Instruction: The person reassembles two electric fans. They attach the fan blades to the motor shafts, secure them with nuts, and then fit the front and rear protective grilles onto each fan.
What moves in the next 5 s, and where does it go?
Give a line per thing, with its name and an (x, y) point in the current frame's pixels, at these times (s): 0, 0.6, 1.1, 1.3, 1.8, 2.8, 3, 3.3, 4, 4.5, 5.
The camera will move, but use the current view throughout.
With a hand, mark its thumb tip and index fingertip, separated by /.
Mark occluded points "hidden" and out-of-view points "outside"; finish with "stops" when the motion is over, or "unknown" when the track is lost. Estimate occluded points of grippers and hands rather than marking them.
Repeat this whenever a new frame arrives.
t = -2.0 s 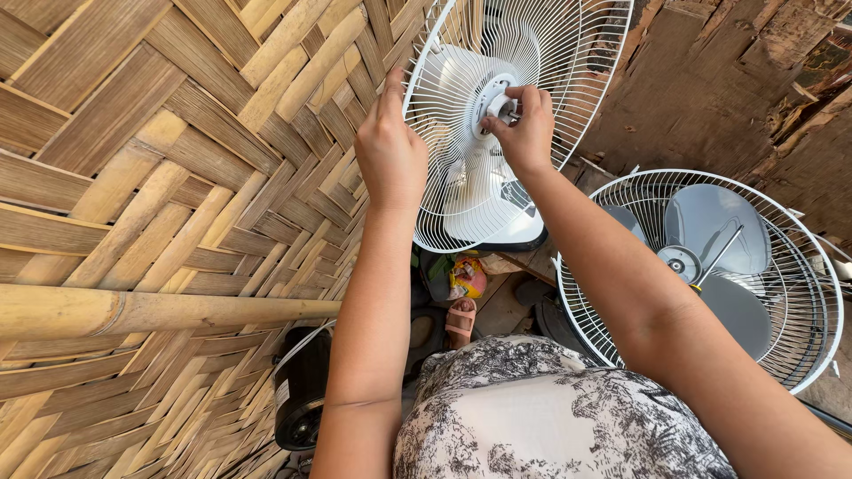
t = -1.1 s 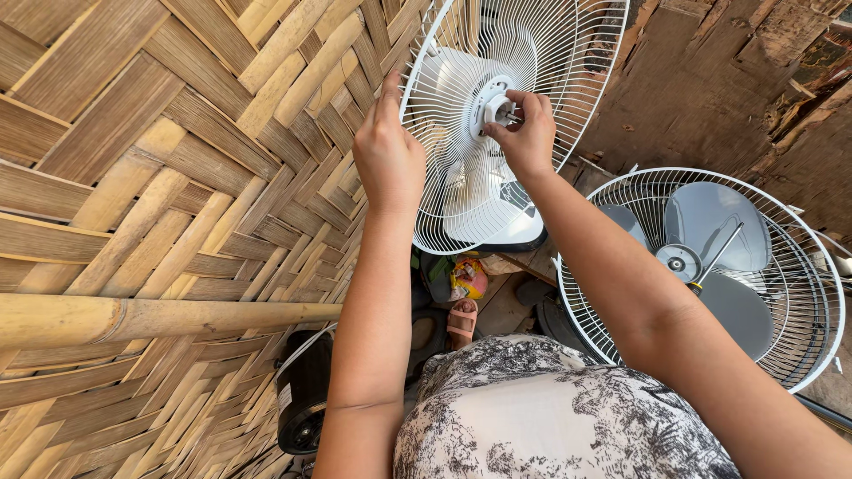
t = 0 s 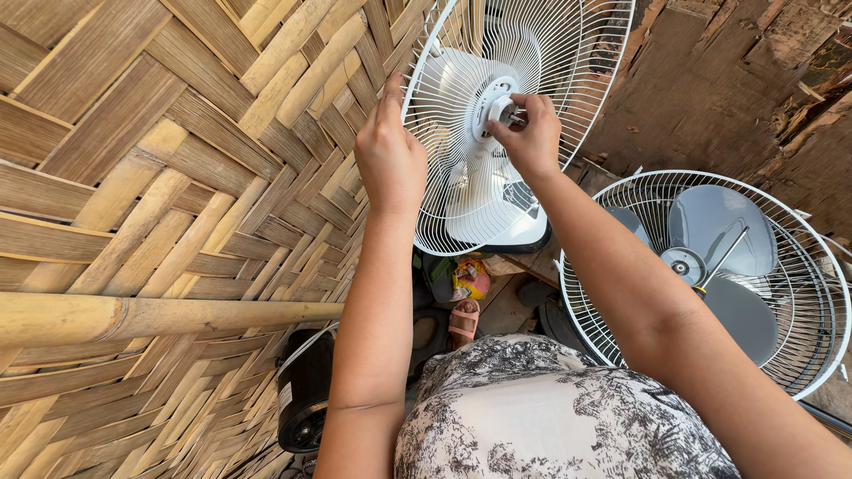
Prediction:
right hand: (489, 126)/(513, 103) (490, 126)/(512, 101) (493, 111)/(525, 101) (491, 128)/(509, 94) (491, 130)/(509, 97) (490, 130)/(510, 98) (486, 126)/(511, 101) (491, 111)/(512, 120) (483, 118)/(518, 107) stops

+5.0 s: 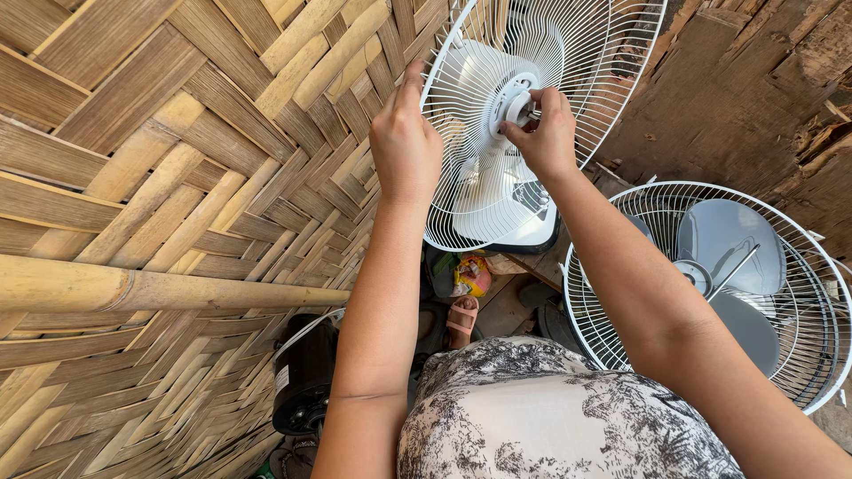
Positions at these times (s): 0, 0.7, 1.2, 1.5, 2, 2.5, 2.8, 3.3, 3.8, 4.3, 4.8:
left hand: (413, 105)/(414, 59) (415, 110)/(415, 61) (409, 108)/(413, 64) (404, 109)/(410, 60) stops
right hand: (502, 125)/(532, 100) (509, 112)/(534, 99) (506, 118)/(535, 100) (509, 112)/(537, 96) (503, 119)/(531, 109) (502, 114)/(543, 98) (504, 144)/(545, 102) (498, 141)/(548, 93) (499, 138)/(545, 80) (504, 142)/(537, 90) (506, 141)/(546, 95)

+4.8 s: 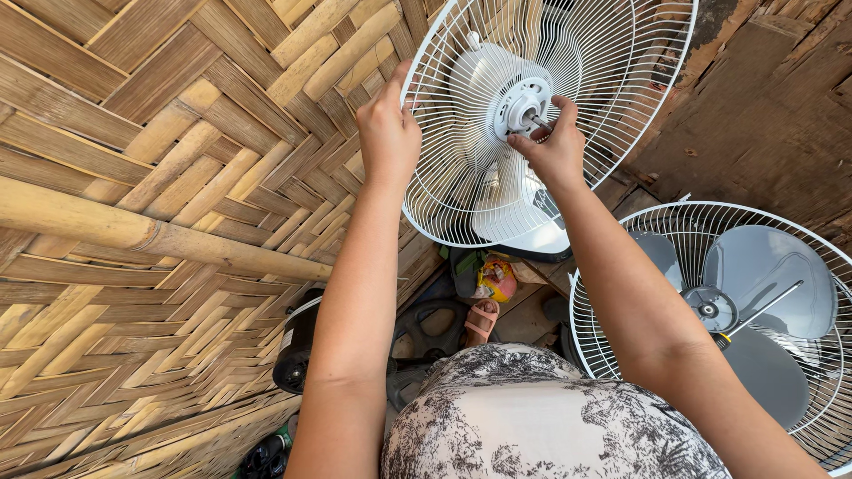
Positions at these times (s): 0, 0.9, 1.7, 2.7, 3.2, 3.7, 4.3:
right hand: (511, 144)/(554, 102) (514, 109)/(544, 105) (505, 130)/(541, 101) (524, 116)/(532, 108) (519, 105)/(540, 111) (506, 122)/(543, 117) (530, 102)/(537, 136)

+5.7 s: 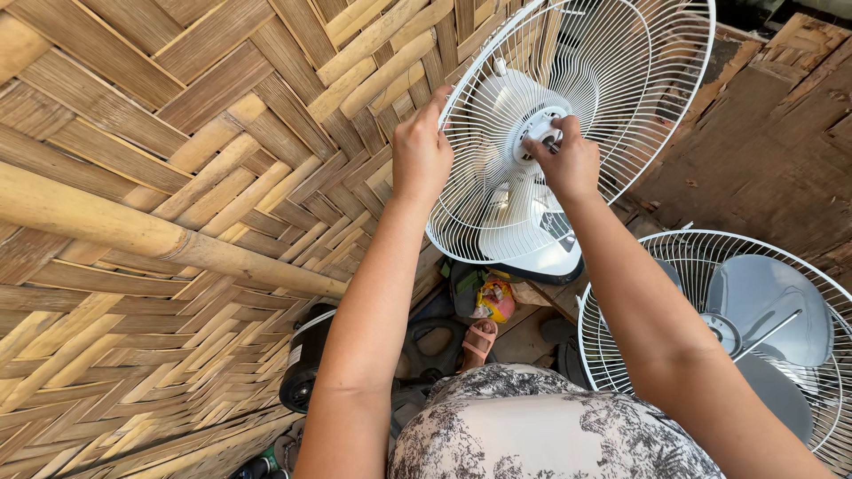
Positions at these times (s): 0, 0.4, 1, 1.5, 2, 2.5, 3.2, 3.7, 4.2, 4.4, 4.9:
white rear fan grille: (566, 125) (565, 124) (565, 125) (547, 128) (566, 174) stops
gray three-blade fan propeller: (718, 335) (718, 335) (718, 335) (718, 335) (718, 335) (718, 335) (718, 335) (718, 335) (718, 335) (718, 335) (755, 337)
black and yellow screwdriver: (748, 349) (748, 349) (748, 349) (748, 349) (748, 349) (748, 349) (748, 349) (748, 349) (847, 365) outside outside
left hand: (435, 129)/(445, 86) (435, 126)/(447, 86) (434, 139)/(444, 96) (425, 136)/(429, 105) (465, 175)/(427, 153) (496, 310)/(501, 286) (644, 402)/(664, 380) (666, 386)/(679, 366) (689, 378)/(684, 364) (687, 351)/(684, 345) (731, 351)/(723, 363)
right hand: (524, 143)/(556, 128) (524, 142)/(560, 150) (594, 166)/(590, 185) (621, 288)/(615, 292) (669, 322)/(666, 316) (691, 359)/(706, 342) (713, 387)/(719, 354) (756, 400)/(763, 372) (720, 366)/(728, 350) (787, 401)/(789, 387) outside

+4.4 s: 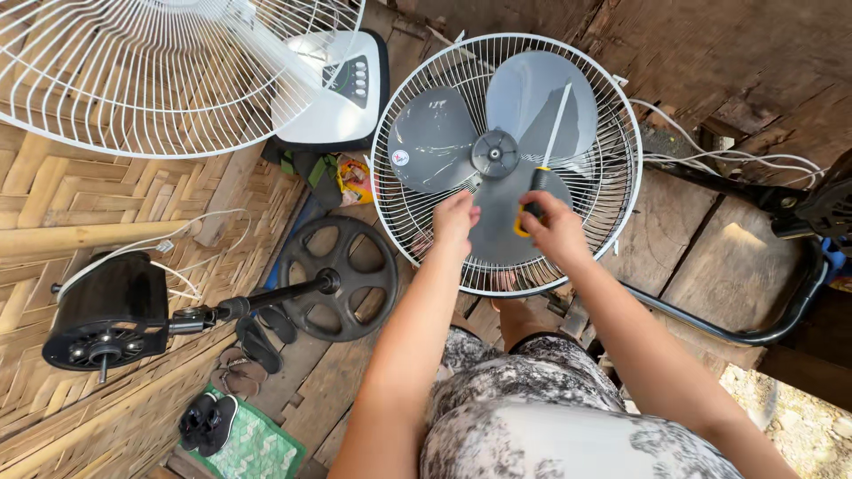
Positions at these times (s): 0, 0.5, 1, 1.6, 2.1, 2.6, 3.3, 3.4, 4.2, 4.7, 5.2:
gray three-blade fan propeller: (495, 154) (508, 165) (429, 169) (332, 204) (321, 205) (318, 208) (270, 118) (247, 98) (213, 65) (197, 38) (188, 11)
black and yellow screwdriver: (542, 173) (620, 203) (605, 222) (508, 230) (439, 183) stops
left hand: (470, 198)/(470, 192) (500, 185)/(499, 198) (406, 185)/(421, 198) (318, 220)/(335, 224) (310, 223)/(328, 232) (314, 224)/(330, 232) (273, 138)/(281, 138) (253, 121)/(263, 122) (219, 96)/(226, 86) (208, 72)/(214, 64) (192, 51)/(193, 41)
right hand: (523, 218)/(526, 204) (587, 247)/(588, 231) (555, 241)/(560, 225) (489, 201)/(481, 178) (484, 177)/(470, 167) (487, 206)/(473, 181) (339, 144)/(339, 108) (313, 129)/(307, 90) (223, 80)/(253, 70) (204, 45)/(230, 51) (210, 20)/(230, 26)

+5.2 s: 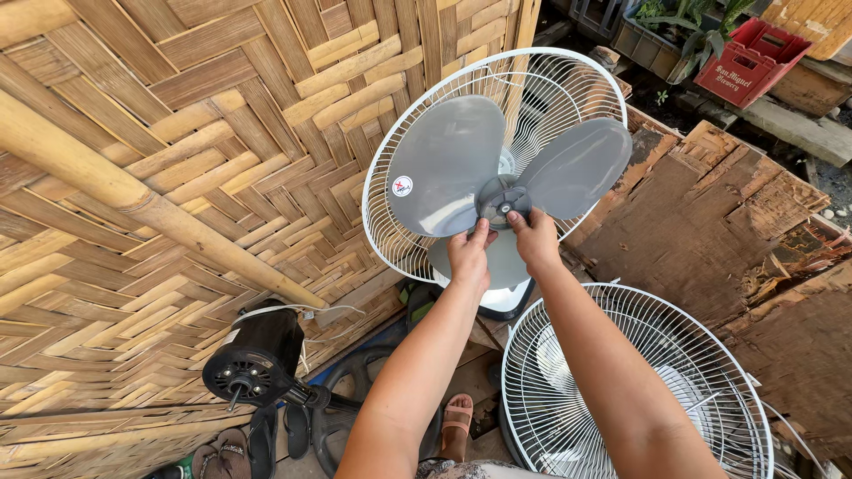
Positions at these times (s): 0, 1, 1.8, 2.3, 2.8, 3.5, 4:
gray three-blade fan propeller: (503, 204) (494, 197) (486, 198) (486, 192) (491, 189) (497, 184) (497, 184)
dark gray blade cap nut: (620, 401) (620, 401) (620, 401) (620, 401) (620, 401) (620, 401) (639, 401)
left hand: (483, 220)/(482, 213) (477, 210)/(483, 210) (469, 214)/(475, 215) (470, 208)/(474, 206) (475, 209)/(477, 206) (569, 300)/(575, 279) (627, 392)/(633, 381)
right hand: (509, 211)/(511, 216) (501, 202)/(512, 212) (495, 204)/(508, 215) (494, 199)/(505, 208) (499, 195)/(510, 194) (603, 297)/(605, 285) (648, 442)/(643, 407)

